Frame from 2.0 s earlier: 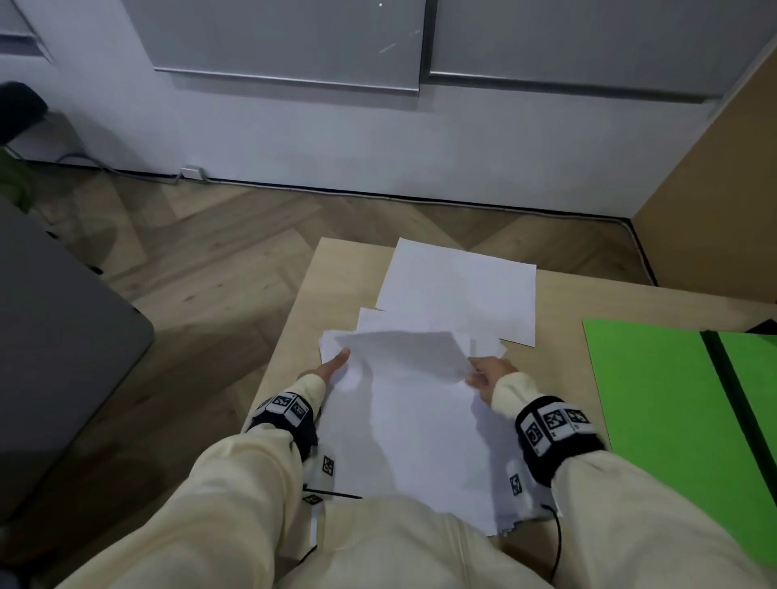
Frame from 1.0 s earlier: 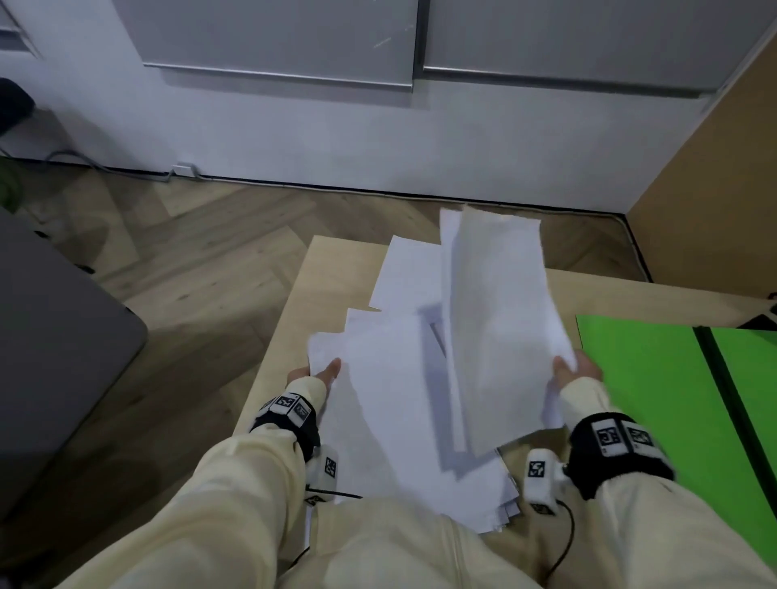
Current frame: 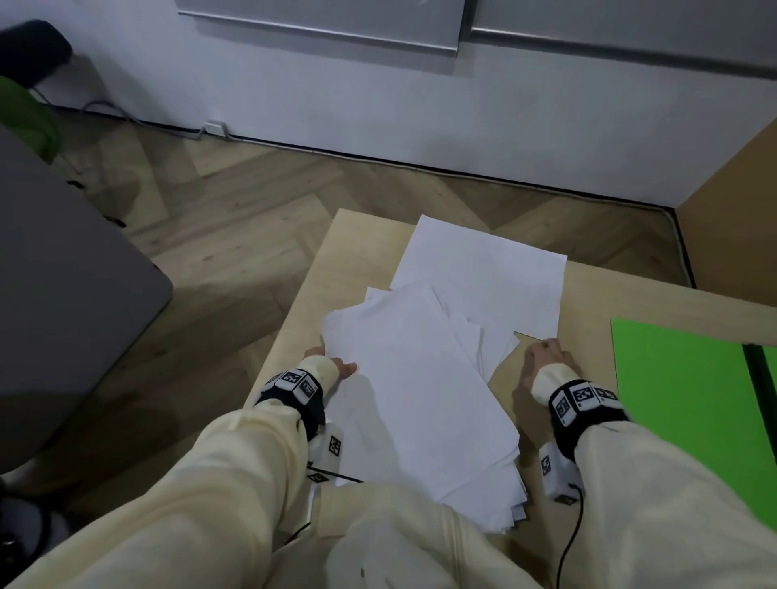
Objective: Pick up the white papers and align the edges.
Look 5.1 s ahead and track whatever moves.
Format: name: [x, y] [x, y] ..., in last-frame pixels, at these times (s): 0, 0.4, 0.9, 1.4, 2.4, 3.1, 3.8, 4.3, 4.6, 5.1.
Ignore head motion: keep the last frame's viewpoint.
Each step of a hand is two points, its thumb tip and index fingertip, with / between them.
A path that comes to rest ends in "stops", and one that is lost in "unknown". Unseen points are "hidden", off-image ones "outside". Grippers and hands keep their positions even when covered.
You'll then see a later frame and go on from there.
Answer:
stack of white papers: [415, 398] [417, 396] [415, 371] [430, 391] [436, 398] [443, 406] [568, 202] [548, 284] [546, 268] [515, 272]
single white paper sheet: [483, 274] [496, 287] [540, 380] [535, 390] hidden hidden hidden hidden hidden hidden
left hand: [352, 350]/[325, 348] [359, 364]/[320, 356] [345, 342]/[315, 333] [362, 375]/[335, 364] [381, 370]/[366, 363] [383, 380]/[367, 367] [432, 273]/[418, 237] [422, 252]/[424, 245] [390, 222]/[415, 232] [380, 271]/[384, 269]
right hand: [530, 383]/[534, 354] [523, 381]/[533, 356] [506, 417]/[505, 413] [557, 411]/[560, 415] [493, 412]/[532, 411] [484, 412]/[519, 406] [588, 289]/[595, 309] [587, 304]/[598, 325] [566, 307]/[582, 319] [557, 303]/[589, 302]

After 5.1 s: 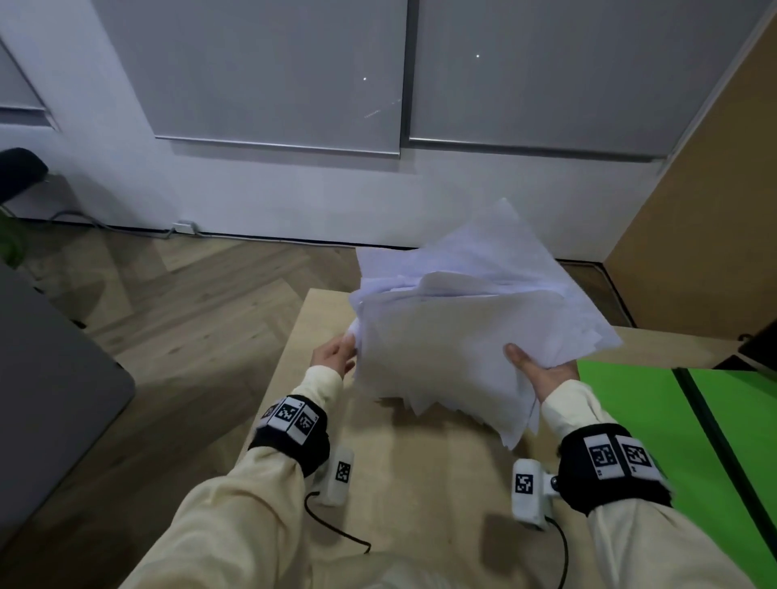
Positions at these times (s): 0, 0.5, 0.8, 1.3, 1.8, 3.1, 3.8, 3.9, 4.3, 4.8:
stack of white papers: [467, 325] [473, 341] [476, 336] [469, 344] [467, 357] [462, 347] [442, 344] [440, 362] [471, 329] [446, 357]
left hand: [352, 337]/[356, 336] [372, 398]/[358, 347] [410, 402]/[408, 367] [411, 374]/[390, 333] [435, 359]/[416, 305] [411, 261]/[391, 306] [415, 281]/[396, 295] [414, 308]/[397, 306] [405, 302]/[396, 288] [388, 274]/[363, 281]
right hand: [505, 347]/[533, 344] [520, 348]/[552, 344] [531, 323]/[538, 325] [518, 356]/[535, 345] [506, 372]/[520, 351] [536, 287]/[542, 312] [486, 326]/[510, 302] [496, 340]/[501, 329] [532, 300]/[544, 299] [481, 361]/[493, 330]

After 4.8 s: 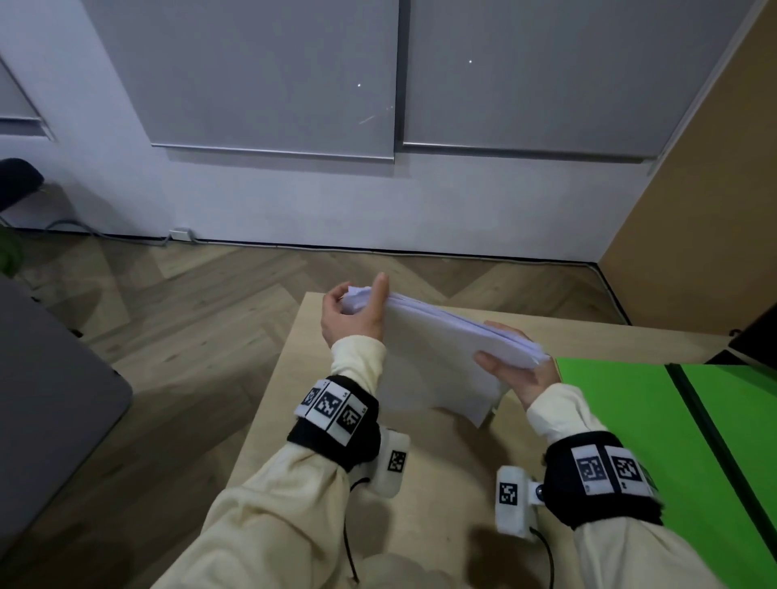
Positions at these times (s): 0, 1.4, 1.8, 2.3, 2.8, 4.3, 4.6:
stack of white papers: [439, 355] [452, 332] [458, 337] [456, 358] [434, 355] [428, 384] [442, 382]
left hand: [381, 275]/[357, 282] [393, 302]/[397, 304] [407, 273]/[388, 312] [444, 312]/[415, 246] [355, 293]/[348, 285] [344, 366]/[331, 357] [352, 394]/[352, 381]
right hand: [473, 359]/[485, 328] [517, 307]/[509, 322] [531, 301]/[519, 312] [481, 319]/[490, 320] [540, 359]/[551, 366] [522, 380]/[528, 374] [499, 366]/[524, 360]

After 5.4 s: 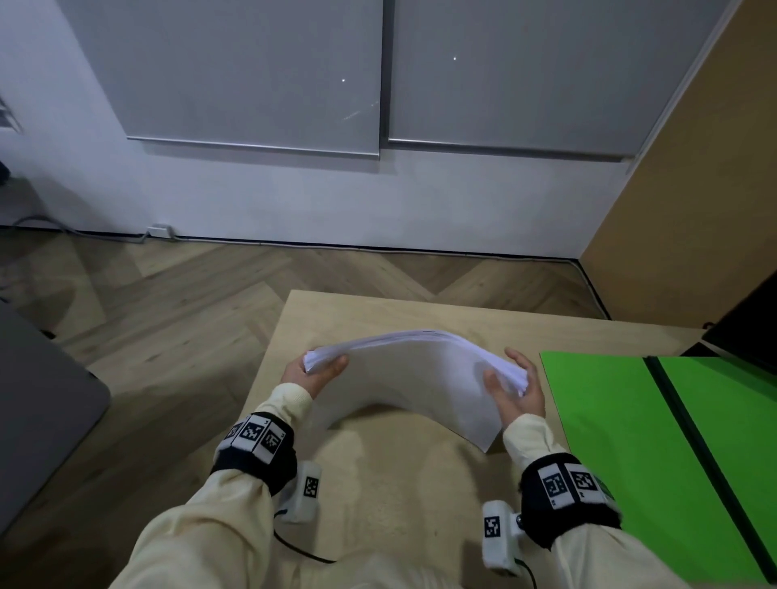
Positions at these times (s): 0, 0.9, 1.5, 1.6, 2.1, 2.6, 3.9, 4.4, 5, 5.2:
stack of white papers: [415, 376] [419, 381] [416, 376] [415, 377] [417, 369] [425, 383] [430, 361] [428, 355] stops
left hand: [343, 359]/[336, 354] [337, 330]/[332, 343] [322, 333]/[315, 336] [316, 331]/[316, 335] [322, 349]/[320, 321] [366, 345]/[341, 299] [348, 277]/[384, 304] [384, 290]/[387, 292] [386, 307]/[381, 307] [383, 322]/[374, 315]
right hand: [482, 370]/[502, 356] [516, 352]/[511, 362] [481, 384]/[496, 360] [481, 389]/[488, 366] [480, 355]/[490, 362] [490, 339]/[486, 335] [488, 314]/[487, 323] [477, 317]/[482, 324] [466, 326]/[487, 325] [462, 335]/[482, 333]

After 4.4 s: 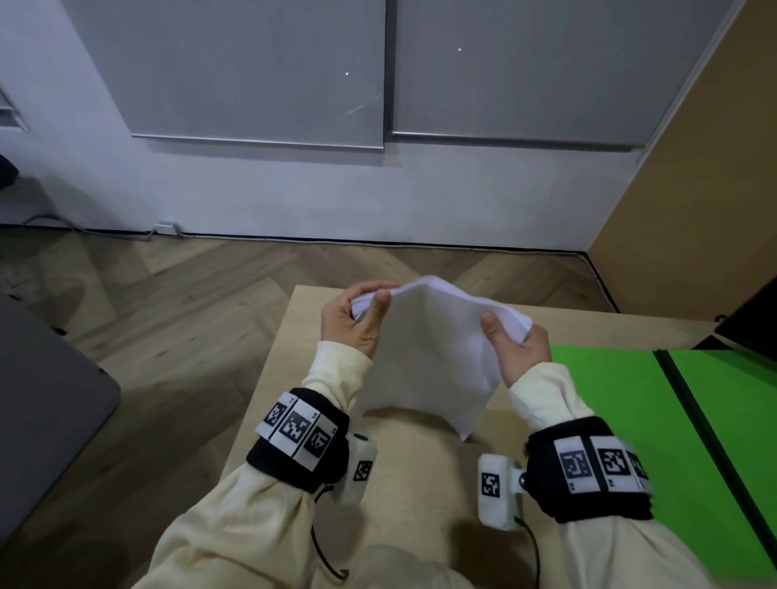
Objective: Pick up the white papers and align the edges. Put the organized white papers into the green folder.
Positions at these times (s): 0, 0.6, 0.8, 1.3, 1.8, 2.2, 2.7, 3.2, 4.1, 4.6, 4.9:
stack of white papers: [433, 350] [431, 350] [428, 352] [435, 351] [429, 381] [422, 422] [443, 437] [587, 422] [745, 478] [704, 448] [613, 431]
green folder with black spine: [697, 443] [697, 443] [697, 443] [697, 443] [697, 443] [697, 443] [697, 443] [697, 443] [679, 458] [597, 435] [521, 425]
left hand: [388, 284]/[392, 286] [390, 302]/[386, 302] [388, 317]/[379, 310] [397, 346]/[379, 330] [384, 364]/[365, 359] [345, 303]/[360, 315] [357, 323]/[355, 333] [474, 411]/[484, 415] [612, 451]/[561, 437] [539, 394]/[515, 372] [460, 376]/[446, 346]
right hand: [483, 311]/[488, 318] [472, 321]/[493, 319] [467, 329]/[488, 327] [459, 336]/[489, 335] [468, 354]/[474, 346] [474, 420]/[473, 409] [491, 429]/[489, 421] [638, 426]/[651, 430] outside [756, 453]/[761, 453] [660, 425]/[678, 421]

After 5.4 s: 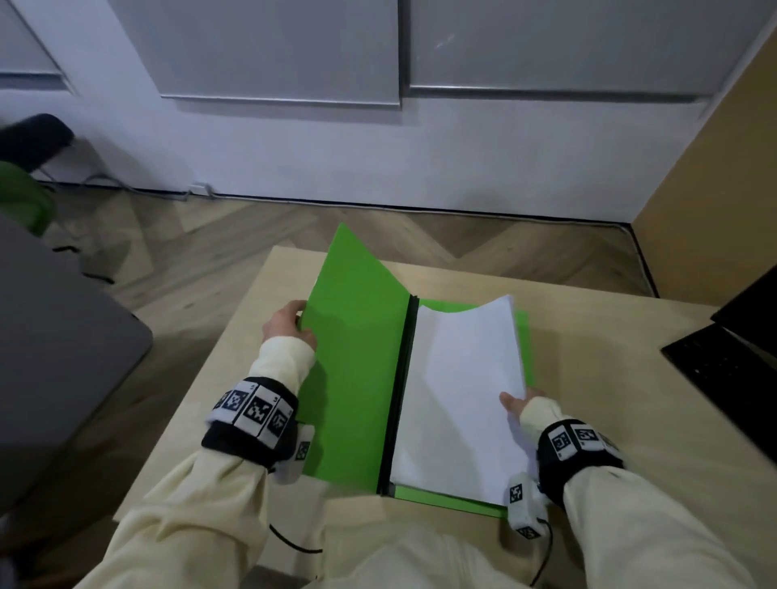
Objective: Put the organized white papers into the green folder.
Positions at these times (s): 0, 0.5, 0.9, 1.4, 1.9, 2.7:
stack of white papers: [461, 401] [465, 404] [485, 429] hidden hidden hidden
green folder with black spine: [396, 391] [393, 390] [433, 404] [476, 406] [477, 413] [446, 379]
left hand: [299, 335]/[306, 305] [325, 341]/[321, 311] [443, 375]/[438, 336] [409, 422]/[397, 412] [421, 446]/[411, 436] [385, 395]/[373, 386]
right hand: [504, 391]/[536, 389] [520, 398]/[538, 390] [464, 316]/[457, 329] [545, 452]/[557, 443] [551, 471]/[560, 460] [501, 430]/[504, 420]

